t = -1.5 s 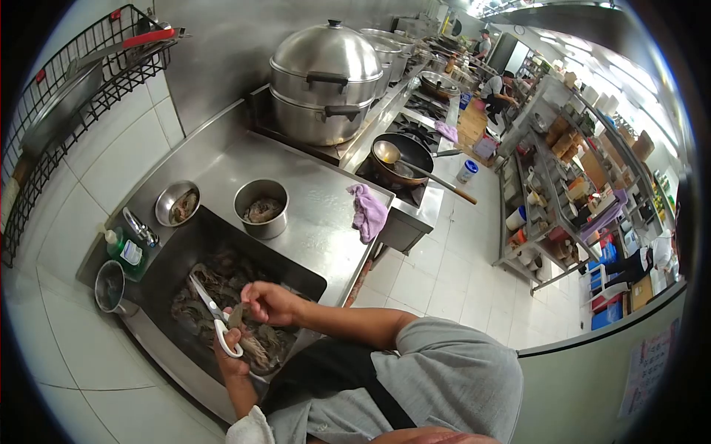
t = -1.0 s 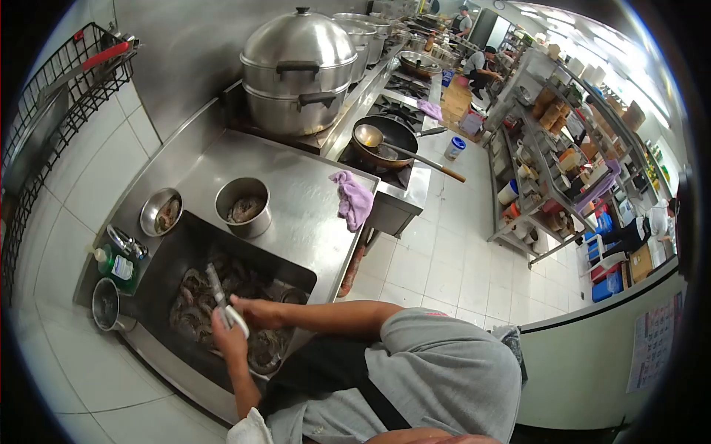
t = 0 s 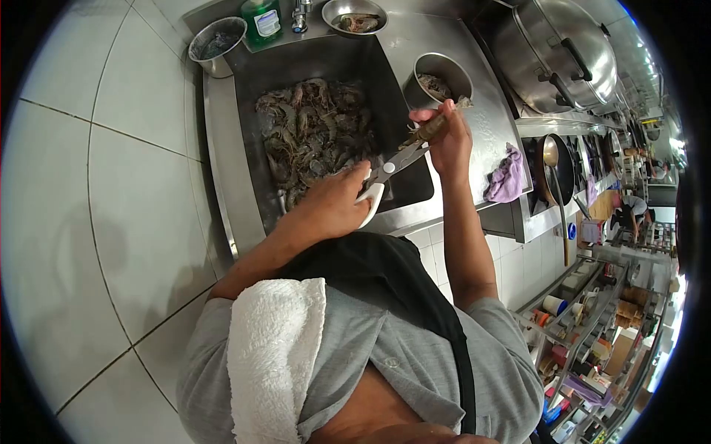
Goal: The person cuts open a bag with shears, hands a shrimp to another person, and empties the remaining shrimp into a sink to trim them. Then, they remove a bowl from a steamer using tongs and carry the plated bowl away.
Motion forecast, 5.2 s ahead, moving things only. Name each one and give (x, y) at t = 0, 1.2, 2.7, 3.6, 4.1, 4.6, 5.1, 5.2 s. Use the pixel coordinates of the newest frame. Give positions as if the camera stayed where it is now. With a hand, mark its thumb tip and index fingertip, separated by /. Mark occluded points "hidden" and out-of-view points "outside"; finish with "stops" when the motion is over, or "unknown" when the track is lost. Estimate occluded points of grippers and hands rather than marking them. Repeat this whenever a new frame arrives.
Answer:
white-handled kitchen shears: (388, 170) (411, 172) (424, 153) (392, 150) (391, 149) (394, 140) (248, 155) (232, 172)
raw shrimp: (431, 127) (449, 121) (451, 87) (435, 82) (438, 85) (436, 77) (459, 82) (452, 89)
left hand: (367, 193)/(365, 163) (408, 196)/(416, 179) (430, 175)/(432, 155) (390, 172)/(403, 160) (389, 168)/(405, 161) (395, 152)/(408, 147) (251, 175)/(235, 164) (231, 184)/(222, 175)
right hand: (450, 103)/(439, 106) (472, 93)/(459, 101) (483, 69)/(445, 76) (446, 64)/(415, 78) (447, 64)/(418, 77) (439, 69)/(413, 83) (466, 49)/(470, 50) (487, 64)/(482, 60)

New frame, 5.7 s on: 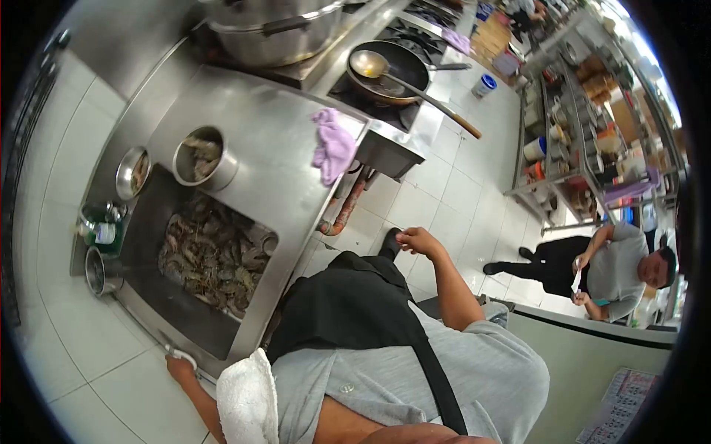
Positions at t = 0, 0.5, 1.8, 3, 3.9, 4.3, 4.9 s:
left hand: (180, 357)/(175, 357) (236, 266)/(222, 264) (498, 147)/(499, 149) (504, 113)/(504, 114) (622, 225)/(620, 227) (625, 232)/(622, 232) (627, 214)/(625, 213)
right hand: (395, 237)/(398, 240) (464, 215)/(462, 219) (487, 216)/(484, 213) (541, 214)/(540, 218) (592, 258)/(589, 260) (574, 287)/(573, 285) (609, 239)/(607, 239)

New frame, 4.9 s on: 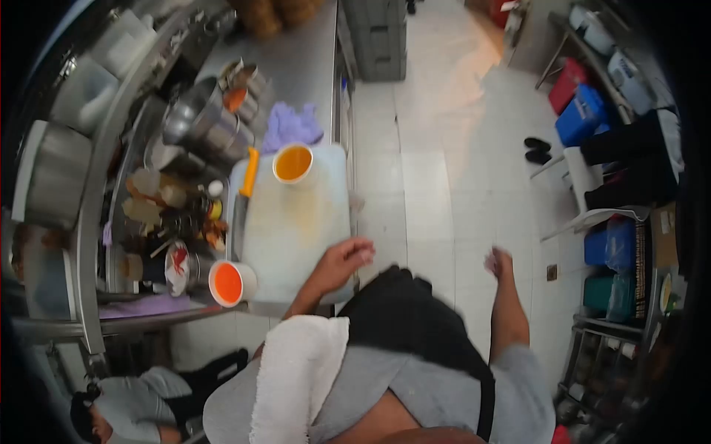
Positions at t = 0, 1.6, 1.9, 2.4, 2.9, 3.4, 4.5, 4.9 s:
white plate: hidden hidden hidden (409, 119) (295, 305) (198, 379) (122, 351) (127, 381)
left hand: (365, 256)/(370, 246) (459, 306)/(460, 313) (452, 317)/(446, 324) (447, 375)/(452, 376) (279, 389)/(285, 383) (189, 406)/(189, 398) (120, 358)/(123, 359) (125, 384)/(129, 386)
right hand: (493, 247)/(491, 248) (317, 110)/(316, 114) (325, 96)/(323, 101) (419, 126)/(414, 124) (311, 327)/(294, 313) (181, 368)/(182, 368) (94, 348)/(96, 346) (99, 341)/(100, 335)

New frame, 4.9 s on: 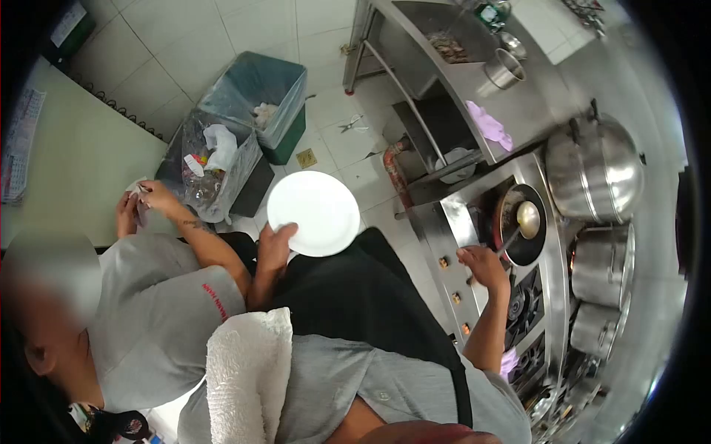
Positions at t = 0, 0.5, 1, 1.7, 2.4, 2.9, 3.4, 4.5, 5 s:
white plate: (313, 213) (432, 85) (487, 100) stops
red-handled metal tongs: hidden outside outside (575, 19) (580, 75) (570, 90) (620, 45) (637, 122) (610, 90)
domed steel steamer lid: (612, 165) (612, 165) (612, 165) (612, 165) (612, 165) (617, 167) (651, 209) (656, 235) (637, 204)
bamboo steamer bowl of crab: hidden hidden hidden hidden hidden hidden (625, 110) (616, 139) (588, 116)
left hand: (294, 226)/(294, 212) (420, 75)/(418, 79) (494, 53)/(491, 53) unknown
right hand: (458, 250)/(462, 254) (501, 125)/(498, 126) (515, 130)/(513, 138) (524, 127)/(524, 144) (649, 144)/(651, 155) (649, 159)/(650, 170) (674, 213)/(671, 220) (675, 244)/(671, 244) unknown

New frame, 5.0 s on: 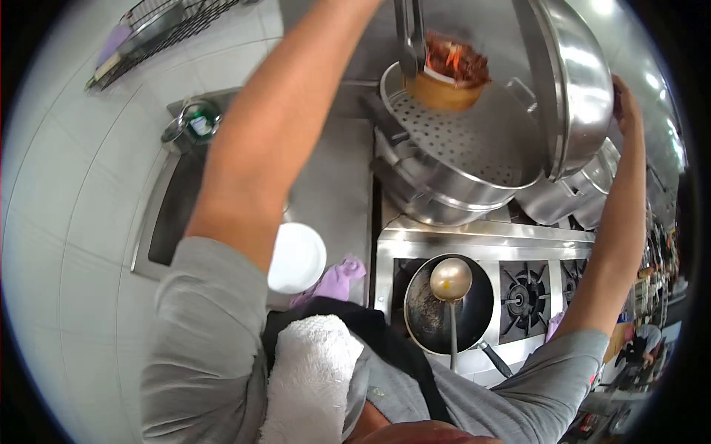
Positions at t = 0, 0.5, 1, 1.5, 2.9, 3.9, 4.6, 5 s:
white plate: (291, 258) (291, 258) (291, 258) (291, 260) (317, 387) outside outside hidden
red-handled metal tongs: (360, 89) (273, 155) (205, 222) (85, 46) hidden hidden hidden hidden
domed steel steamer lid: (535, 107) (480, 122) (463, 138) (463, 138) (463, 138) hidden hidden hidden
bamboo steamer bowl of crab: (378, 166) (318, 213) (267, 254) (303, 257) (331, 366) outside outside outside

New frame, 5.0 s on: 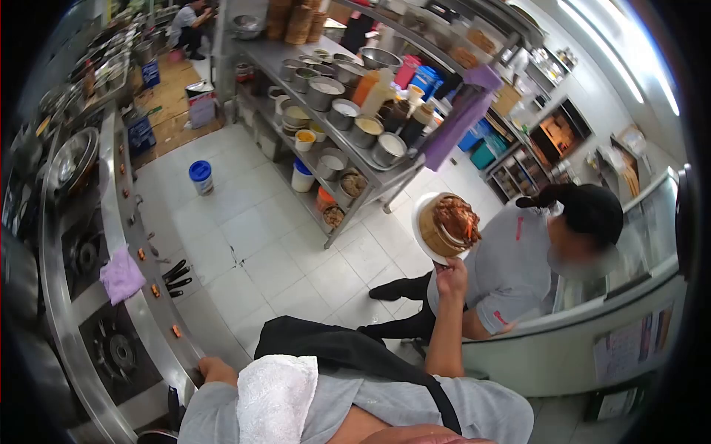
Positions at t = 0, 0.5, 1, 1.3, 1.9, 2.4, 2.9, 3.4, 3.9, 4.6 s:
white plate: (442, 229) (452, 241) (455, 231) (459, 230) (475, 215) (496, 191) (500, 185) (502, 187) hidden hidden
bamboo steamer bowl of crab: (449, 224) (459, 239) (462, 228) (465, 227) (481, 212) (498, 188) (502, 183) (505, 185) (519, 182) hidden
left hand: (220, 364)/(216, 365) (211, 356)/(207, 357) (209, 360)/(206, 362) (210, 362)/(208, 364) (208, 362)/(207, 365) (282, 323)/(281, 326) (287, 343)/(287, 346) (291, 331)/(290, 331) (293, 339)/(297, 344) (395, 427)/(396, 425)
right hand: (449, 258)/(448, 249) (458, 270)/(457, 263) (460, 259)/(458, 249) (461, 257)/(462, 247) (477, 237)/(478, 228) (497, 207)/(498, 203) (501, 200)/(501, 196) (502, 200)/(503, 197) (479, 187)/(479, 184) (343, 399)/(341, 397)

